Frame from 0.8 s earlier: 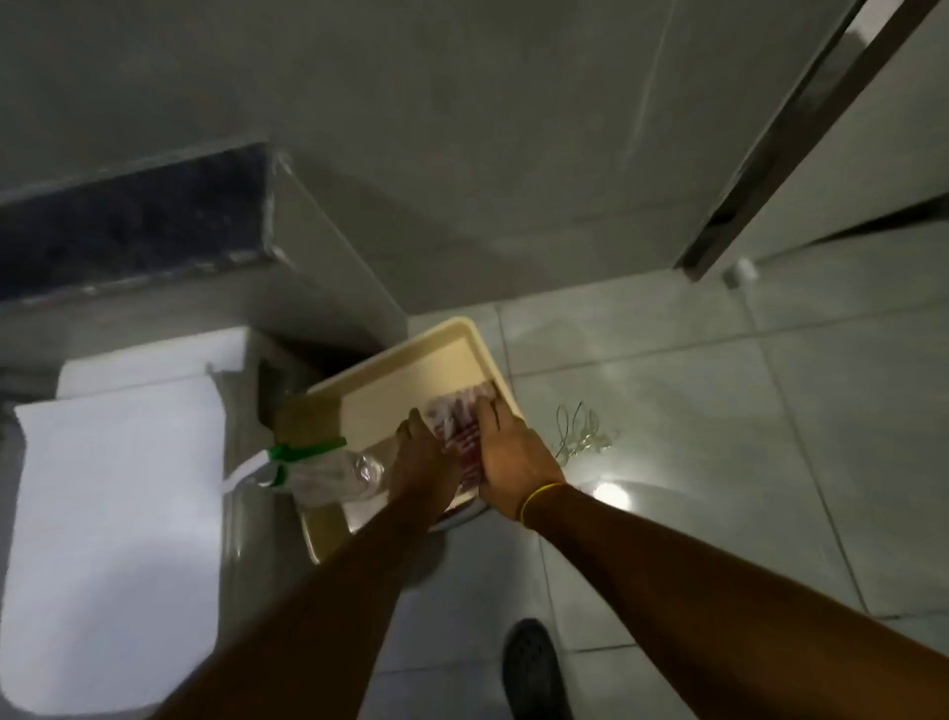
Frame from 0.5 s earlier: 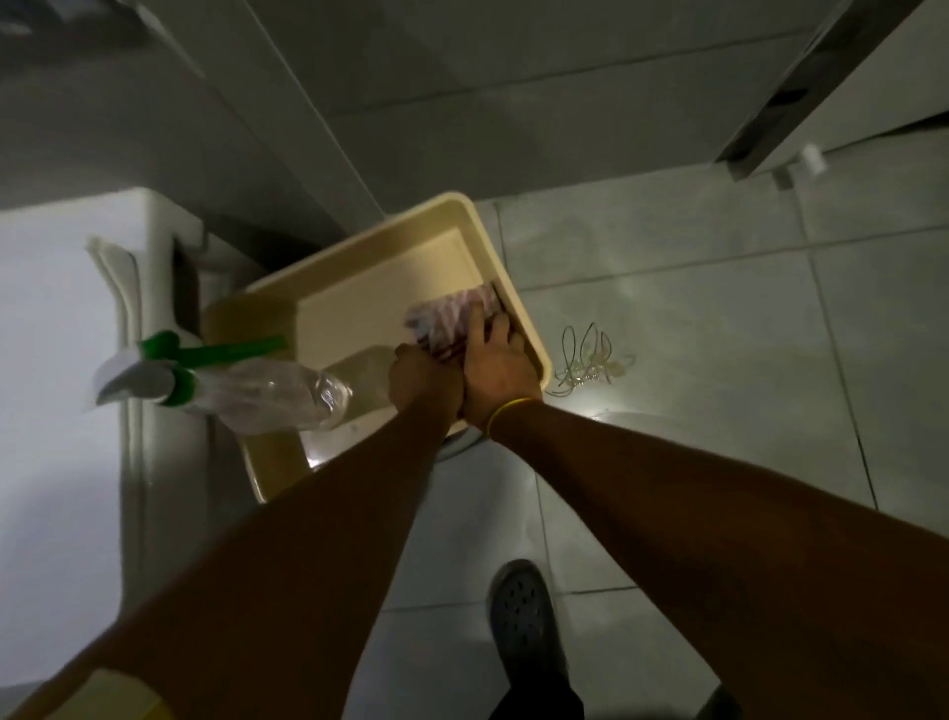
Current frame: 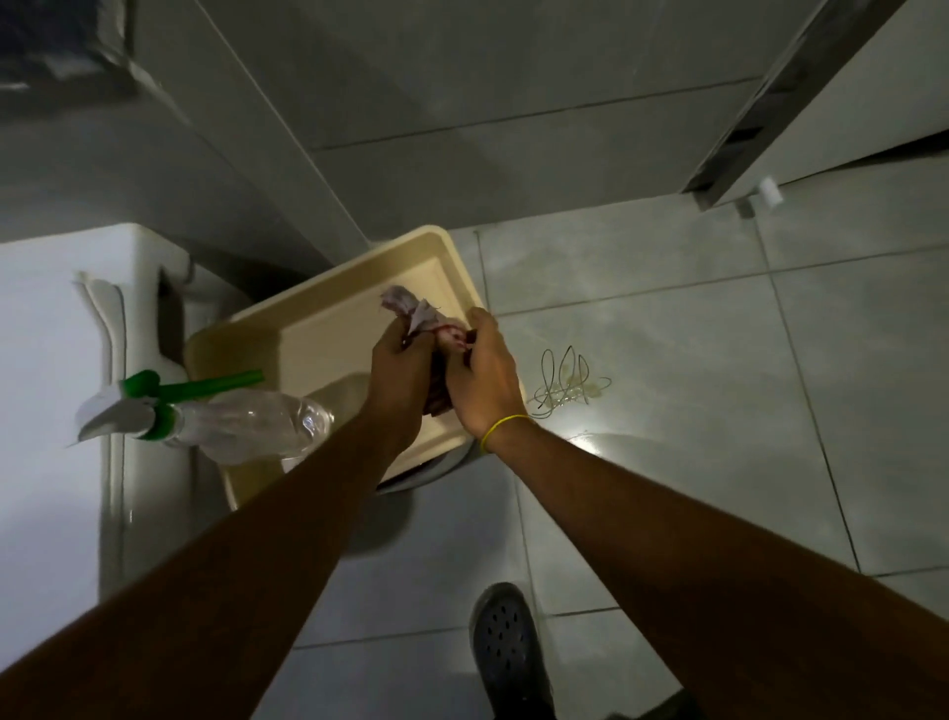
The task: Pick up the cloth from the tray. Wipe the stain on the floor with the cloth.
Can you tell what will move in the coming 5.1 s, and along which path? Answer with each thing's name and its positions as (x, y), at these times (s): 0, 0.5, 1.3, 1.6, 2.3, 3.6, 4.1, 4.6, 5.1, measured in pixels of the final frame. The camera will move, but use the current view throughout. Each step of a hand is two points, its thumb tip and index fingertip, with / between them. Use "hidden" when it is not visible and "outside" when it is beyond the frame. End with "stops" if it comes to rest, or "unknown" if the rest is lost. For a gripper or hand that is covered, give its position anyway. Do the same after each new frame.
red and white striped cloth: (436, 344) (616, 401) (602, 372) (599, 436) (625, 441) (549, 395) (646, 381) (569, 447) (578, 364)
left hand: (429, 326)/(447, 329) (596, 406)/(601, 383) (546, 449)/(511, 420) (545, 450)/(512, 419) (544, 449)/(509, 420) (542, 452)/(504, 421) stops
right hand: (445, 338)/(470, 304) (633, 397)/(638, 363) (571, 381)/(597, 348) (570, 451)/(589, 412) (602, 453)/(621, 415) (530, 417)/(532, 377) (611, 395)/(632, 364) (560, 476)/(555, 438) (552, 382)/(554, 346)

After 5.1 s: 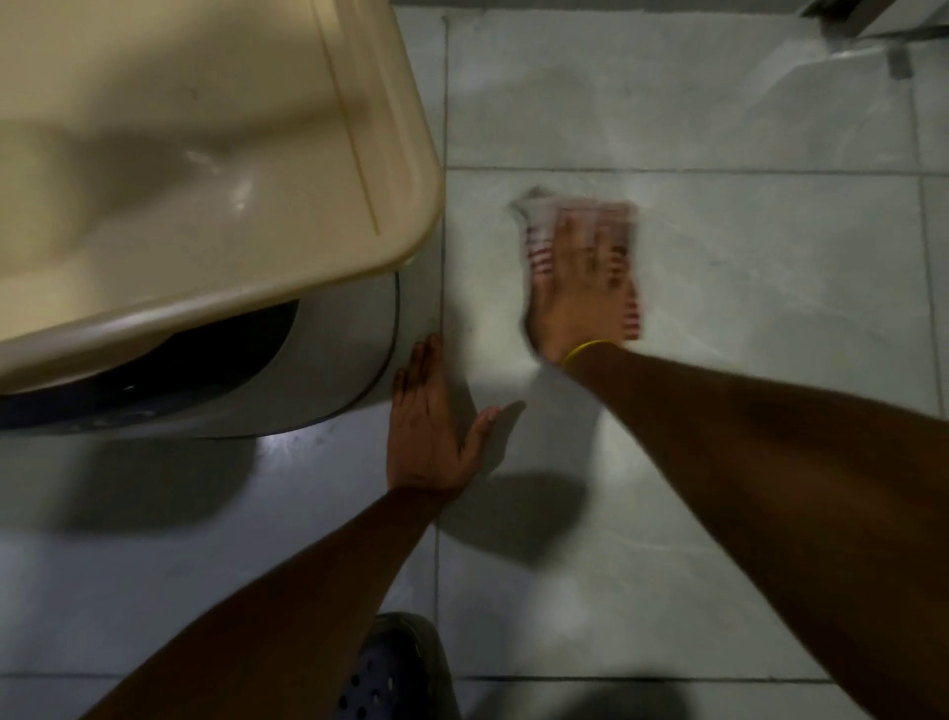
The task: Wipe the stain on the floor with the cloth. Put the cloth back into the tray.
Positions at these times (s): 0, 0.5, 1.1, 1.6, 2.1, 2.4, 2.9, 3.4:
red and white striped cloth: (581, 267) (698, 358) (549, 406) (592, 304) (538, 370) (608, 457) hidden (155, 126)
left hand: (488, 399)/(430, 343) (486, 398)/(427, 343) (484, 397)/(429, 345) (488, 396)/(431, 345) (535, 392)/(479, 355) (608, 406)/(561, 379) unknown
right hand: (532, 293)/(547, 230) (657, 387)/(685, 339) (522, 449)/(528, 385) (536, 328)/(570, 274) (542, 402)/(573, 376) (647, 417)/(632, 431) unknown

